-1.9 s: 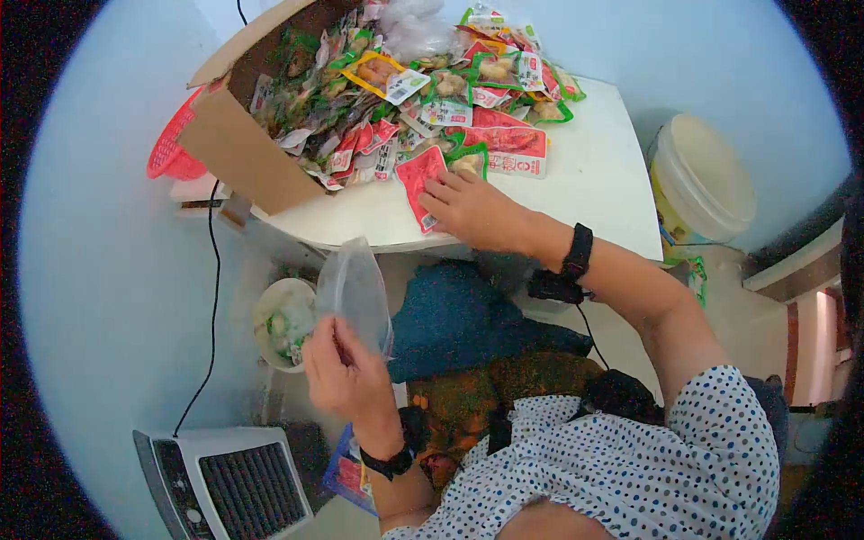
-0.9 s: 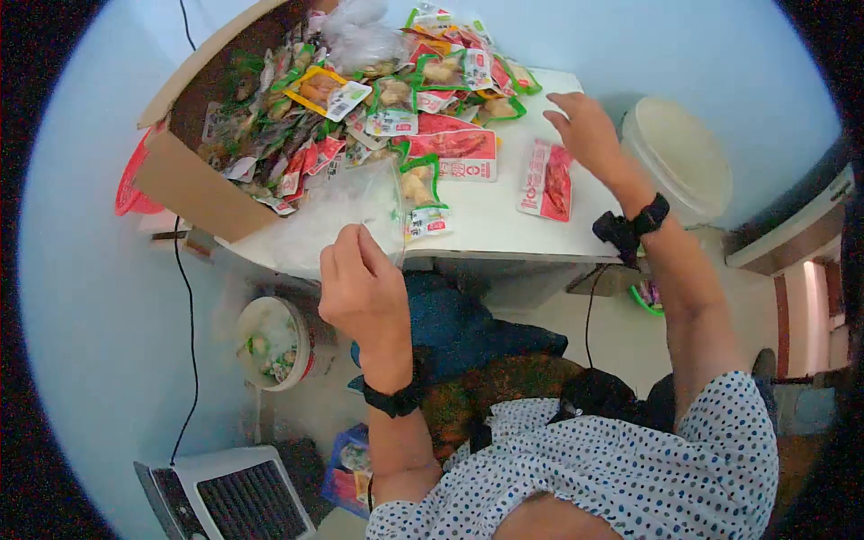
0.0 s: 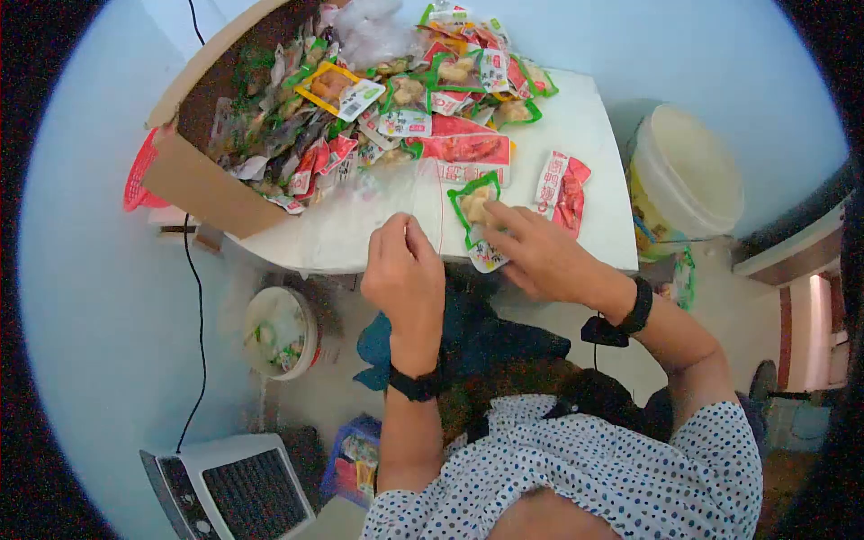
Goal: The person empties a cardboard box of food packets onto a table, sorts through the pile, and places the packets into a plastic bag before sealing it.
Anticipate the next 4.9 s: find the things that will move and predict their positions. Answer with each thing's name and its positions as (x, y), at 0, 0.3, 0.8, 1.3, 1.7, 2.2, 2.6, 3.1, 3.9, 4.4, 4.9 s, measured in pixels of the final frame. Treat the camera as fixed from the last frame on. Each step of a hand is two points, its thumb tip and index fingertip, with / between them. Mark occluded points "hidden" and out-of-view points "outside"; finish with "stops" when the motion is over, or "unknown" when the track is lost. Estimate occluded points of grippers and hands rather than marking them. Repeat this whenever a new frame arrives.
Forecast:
green-edged snack packet: (479, 219) (481, 213) (496, 214) (493, 213) (490, 228) (402, 215) (369, 228) (344, 226) (339, 234) (342, 235) (343, 228)
green-edged snack packet: (391, 157) (391, 157) (391, 157) (391, 157) (391, 157) (391, 157) (391, 157) (391, 157) (369, 167) (366, 167) (373, 164)
left hand: (410, 224)/(405, 220) (417, 217)/(416, 212) (417, 217)/(413, 210) (421, 219)/(418, 216) (427, 215)/(419, 208) (445, 212)/(439, 207) (443, 207)/(439, 199) (415, 212)/(414, 204) (406, 251)/(399, 243) (407, 254)/(402, 246) (398, 253)/(393, 245)
right hand: (512, 271)/(492, 237) (508, 256)/(496, 234) (530, 250)/(522, 220) (514, 222)/(524, 206) (520, 219)/(522, 208) (453, 219)/(448, 213) (418, 218)/(410, 217) (430, 229)/(424, 229) (402, 182)/(381, 174) (395, 185)/(387, 175) (397, 165)/(397, 163)

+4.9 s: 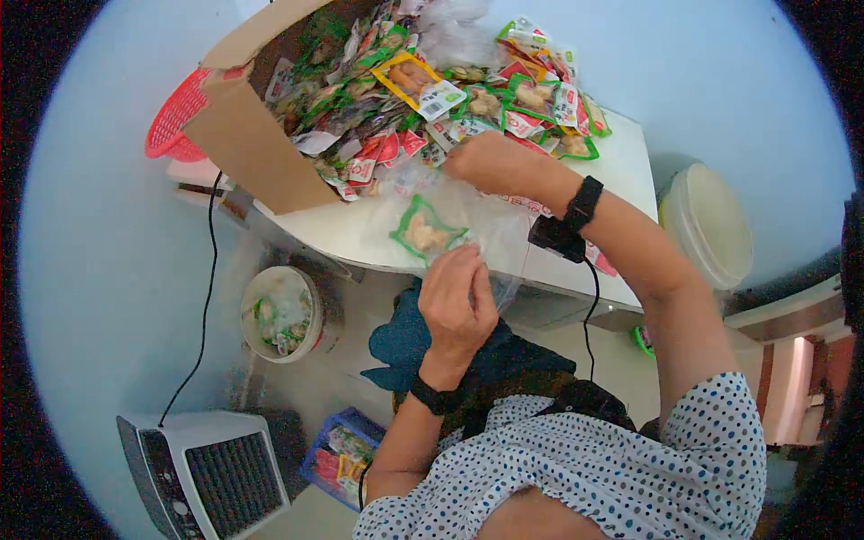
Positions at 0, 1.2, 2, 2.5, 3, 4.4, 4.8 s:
clear zip plastic bag: (452, 229) (498, 217) (486, 218) (484, 216) (479, 211) (465, 212) (462, 215)
green-edged snack packet: (432, 235) (473, 231) (460, 232) (465, 230) (452, 225) (438, 229) (419, 227)
green-edged snack packet: (440, 167) (603, 202) (605, 213) (573, 244) (516, 227) (467, 195) (445, 194)
left hand: (479, 266)/(477, 259) (532, 232)/(530, 222) (519, 260)/(519, 253) (524, 245)/(524, 234) (528, 242)/(527, 232) (512, 248)/(512, 231) (515, 260)/(524, 240)
right hand: (469, 175)/(469, 173) (618, 192)/(609, 196) (625, 211)/(615, 204) (599, 251)/(591, 226) (545, 241)/(531, 219) (489, 252)/(466, 221) (464, 247)/(431, 228)

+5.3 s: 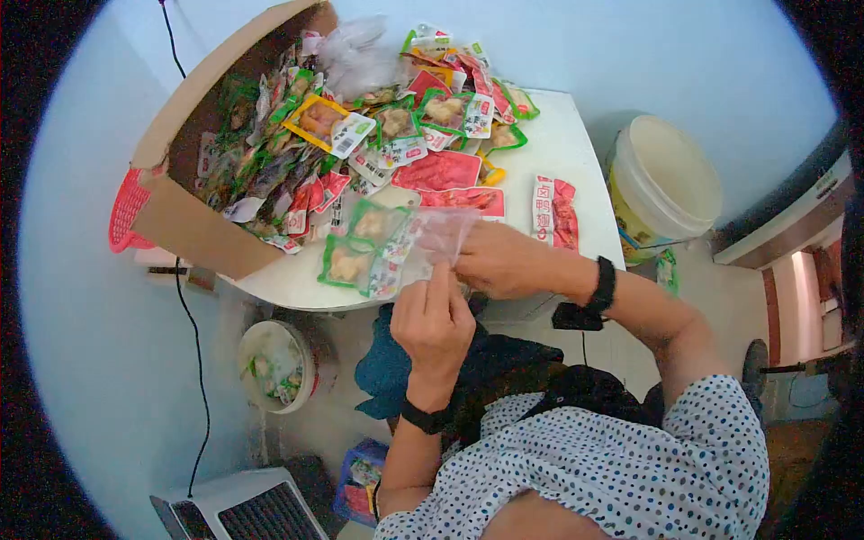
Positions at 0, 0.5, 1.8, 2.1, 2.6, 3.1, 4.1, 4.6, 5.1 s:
green-edged snack packet: (498, 136) (503, 137) (496, 290) (505, 293) (501, 290) (484, 273) (443, 260) (378, 226) (375, 216)
left hand: (449, 276)/(446, 263) (462, 289)/(452, 272) (449, 267)/(445, 263) (451, 273)/(446, 271) (461, 279)/(448, 269) (441, 274)/(433, 273) (449, 273)/(446, 263) stops
right hand: (458, 269)/(431, 246) (518, 138)/(533, 144) (478, 254)/(476, 255) (478, 261)/(475, 262) (468, 257)/(466, 258) (510, 271)/(502, 267) (486, 247)/(467, 249) (404, 221)/(402, 227) (440, 230)/(432, 226)

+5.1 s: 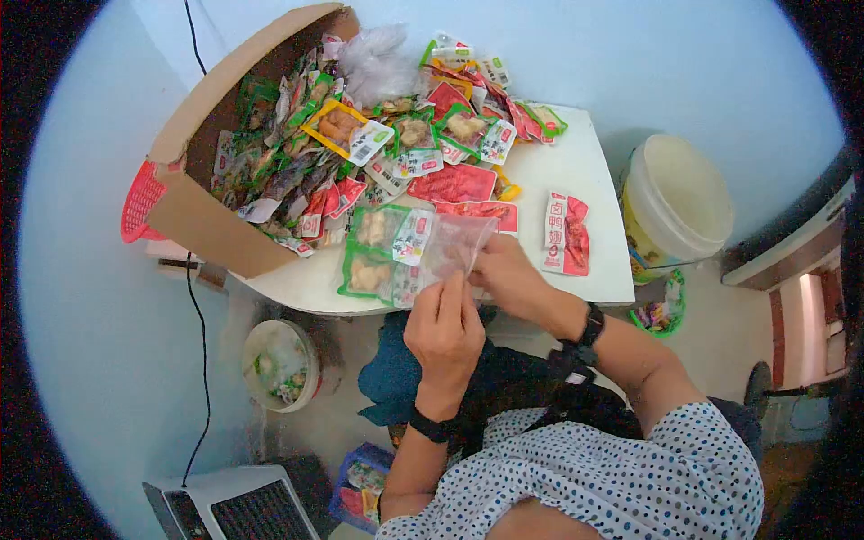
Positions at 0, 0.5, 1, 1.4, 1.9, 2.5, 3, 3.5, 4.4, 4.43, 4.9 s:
clear zip plastic bag: (416, 254) (423, 261) (419, 266) (408, 269) (408, 273) (402, 272) (410, 269) (430, 270) (411, 365) (417, 374) (409, 396)
green-edged snack packet: (378, 278) (382, 285) (379, 290) (372, 292) (366, 293) (345, 290) hidden hidden hidden hidden hidden
green-edged snack packet: (393, 231) (399, 238) (394, 246) (384, 247) (375, 251) (374, 249) (384, 242) (404, 235) hidden hidden hidden
green-edged snack packet: (475, 132) (475, 132) (531, 144) (527, 280) (453, 265) (403, 280) (381, 276) (389, 278) hidden hidden hidden
left hand: (463, 287)/(457, 272) (467, 312)/(461, 308) (461, 305)/(460, 306) (459, 303)/(455, 304) (457, 307)/(452, 304) (457, 309)/(452, 304) (474, 316)/(466, 307) (459, 337)/(452, 305) (325, 402)/(329, 368) (325, 406)/(331, 377) (341, 434)/(355, 418)
right hand: (455, 248)/(446, 243) (498, 144)/(502, 146) (539, 158)/(535, 144) (554, 273)/(541, 250) (482, 267)/(468, 245) (426, 262)/(430, 258) (408, 271)/(429, 288) (516, 259)/(508, 239) (456, 300)/(450, 299) (451, 305)/(446, 306) (442, 333)/(434, 338)

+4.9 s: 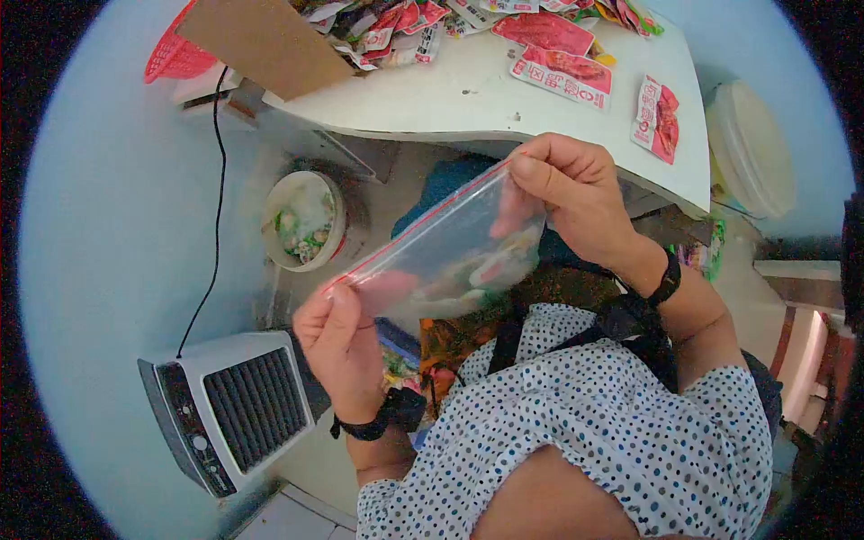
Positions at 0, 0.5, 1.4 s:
clear zip plastic bag: (452, 250) (463, 278) (453, 275)
left hand: (336, 293)/(362, 275) (361, 319)/(372, 298) (415, 295)/(383, 255)
right hand: (524, 164)/(505, 175) (542, 217)/(531, 223) (493, 220)/(495, 223)

